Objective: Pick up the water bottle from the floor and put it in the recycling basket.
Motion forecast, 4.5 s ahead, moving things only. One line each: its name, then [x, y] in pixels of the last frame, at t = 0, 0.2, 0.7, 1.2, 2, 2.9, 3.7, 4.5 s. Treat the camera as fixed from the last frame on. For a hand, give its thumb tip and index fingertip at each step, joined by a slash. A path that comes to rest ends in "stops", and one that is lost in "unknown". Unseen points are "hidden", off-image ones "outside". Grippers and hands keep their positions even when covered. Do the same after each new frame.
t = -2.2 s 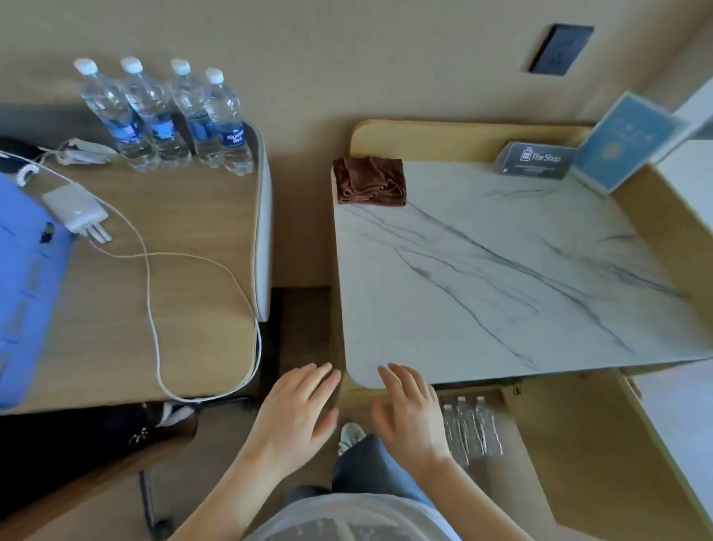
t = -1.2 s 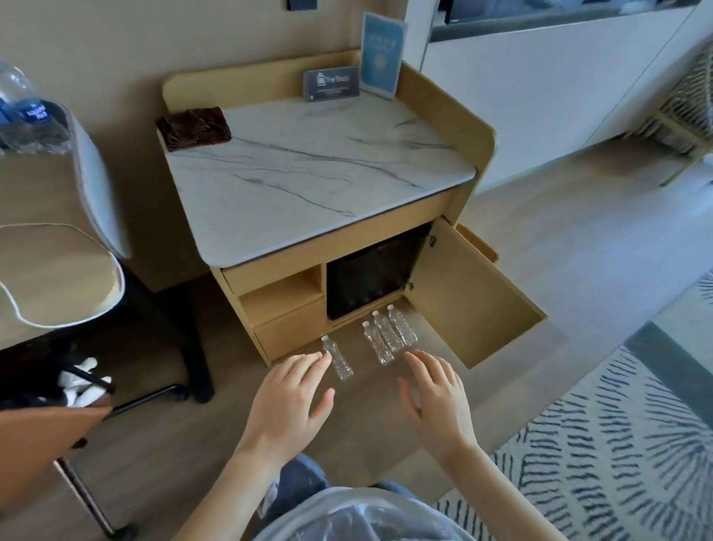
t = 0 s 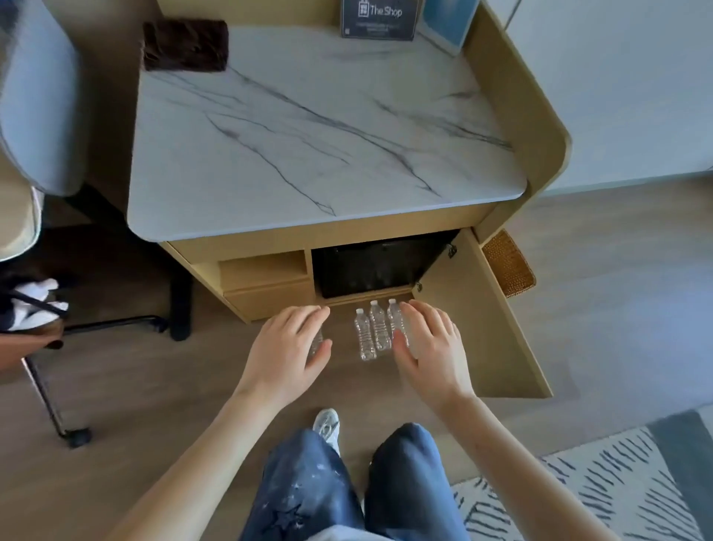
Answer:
empty clear plastic bottle with white cap: [317, 341] [317, 341] [317, 341] [317, 341] [319, 341] [329, 333] [436, 181] outside
empty clear plastic bottle with white cap: [365, 335] [365, 335] [365, 335] [365, 335] [358, 333] [378, 321] [574, 202] outside
left hand: [325, 339]/[324, 313] [337, 325]/[332, 305] [332, 335]/[327, 325] [328, 343]/[322, 333] [327, 346]/[315, 348] [343, 341]/[330, 343] [474, 243]/[437, 206] outside
right hand: [400, 331]/[404, 309] [386, 312]/[389, 295] [362, 331]/[362, 321] [360, 340]/[363, 329] [350, 344]/[363, 335] [370, 337]/[379, 325] [535, 254]/[579, 211] outside

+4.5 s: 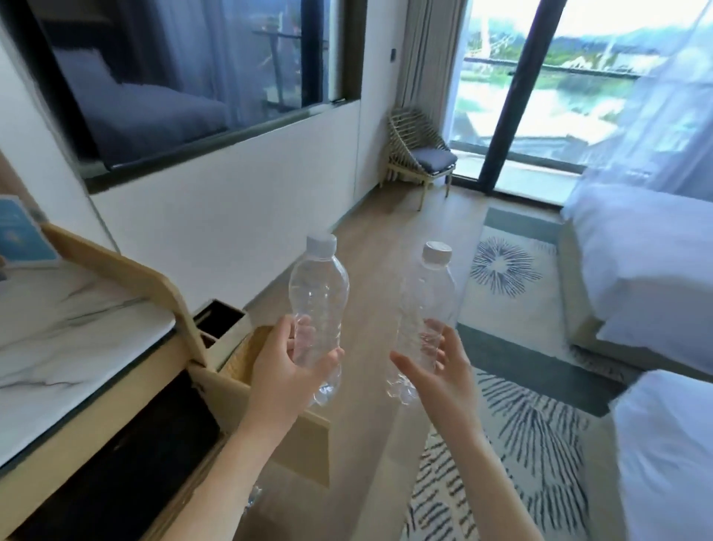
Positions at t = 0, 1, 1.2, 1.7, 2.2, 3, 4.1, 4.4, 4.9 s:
empty clear plastic bottle with white cap: [319, 319] [470, 235] [457, 199] [406, 183] [361, 201] [237, 245] [251, 386] [252, 395] [253, 399]
empty clear plastic bottle with white cap: [423, 322] [530, 247] [508, 210] [433, 179] [368, 183] [254, 229] [260, 373] [260, 383] [260, 387]
left hand: [346, 350]/[319, 324] [482, 256]/[465, 245] [468, 218]/[451, 211] [414, 197]/[402, 192] [367, 211]/[357, 210] [253, 251]/[239, 256] [259, 380]/[251, 395] [259, 389]/[252, 405] [258, 392]/[251, 409]
right hand: [388, 355]/[418, 322] [513, 260]/[527, 250] [490, 225]/[504, 212] [428, 195]/[430, 184] [373, 198]/[369, 189] [261, 240]/[257, 234] [263, 377]/[262, 371] [262, 387]/[262, 381] [261, 390]/[262, 385]

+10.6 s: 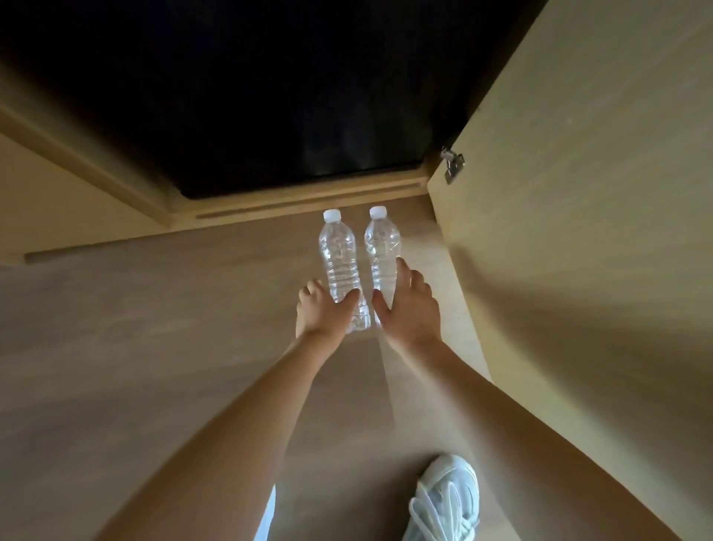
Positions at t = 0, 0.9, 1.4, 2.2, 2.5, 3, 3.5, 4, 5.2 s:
empty clear plastic bottle with white cap: [343, 271] [290, 301] hidden hidden hidden hidden hidden hidden hidden
empty clear plastic bottle with white cap: [384, 267] [408, 298] hidden hidden hidden hidden hidden hidden hidden
left hand: [356, 291]/[321, 287] [348, 339]/[295, 349] unknown
right hand: [376, 289]/[401, 258] [405, 355]/[448, 319] unknown

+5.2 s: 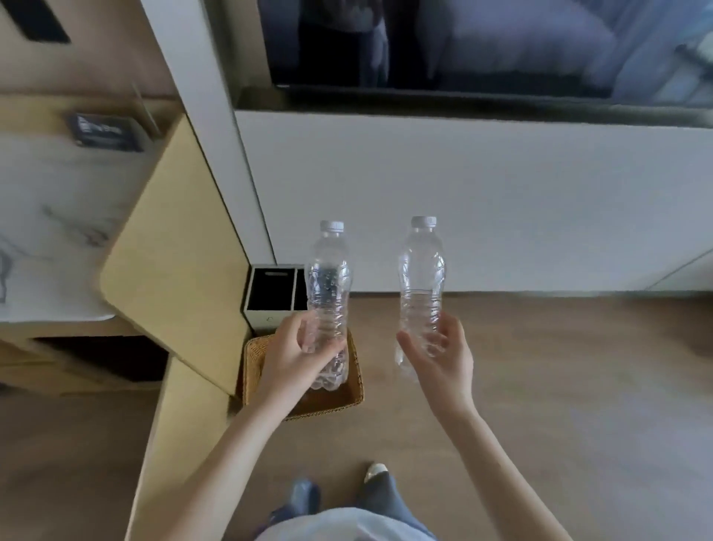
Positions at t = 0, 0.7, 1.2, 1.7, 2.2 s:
empty clear plastic bottle with white cap: [328, 306] [265, 296] [299, 341] [311, 369] [316, 365]
empty clear plastic bottle with white cap: [420, 298] [331, 275] [326, 335] [334, 361] [332, 364]
left hand: [344, 342]/[324, 324] [281, 311]/[263, 305] [307, 349]/[294, 348] [319, 376]/[307, 377] [323, 370]/[309, 371]
right hand: [399, 334]/[424, 320] [324, 300]/[339, 287] [320, 350]/[334, 341] [328, 370]/[340, 365] [329, 373]/[338, 369]

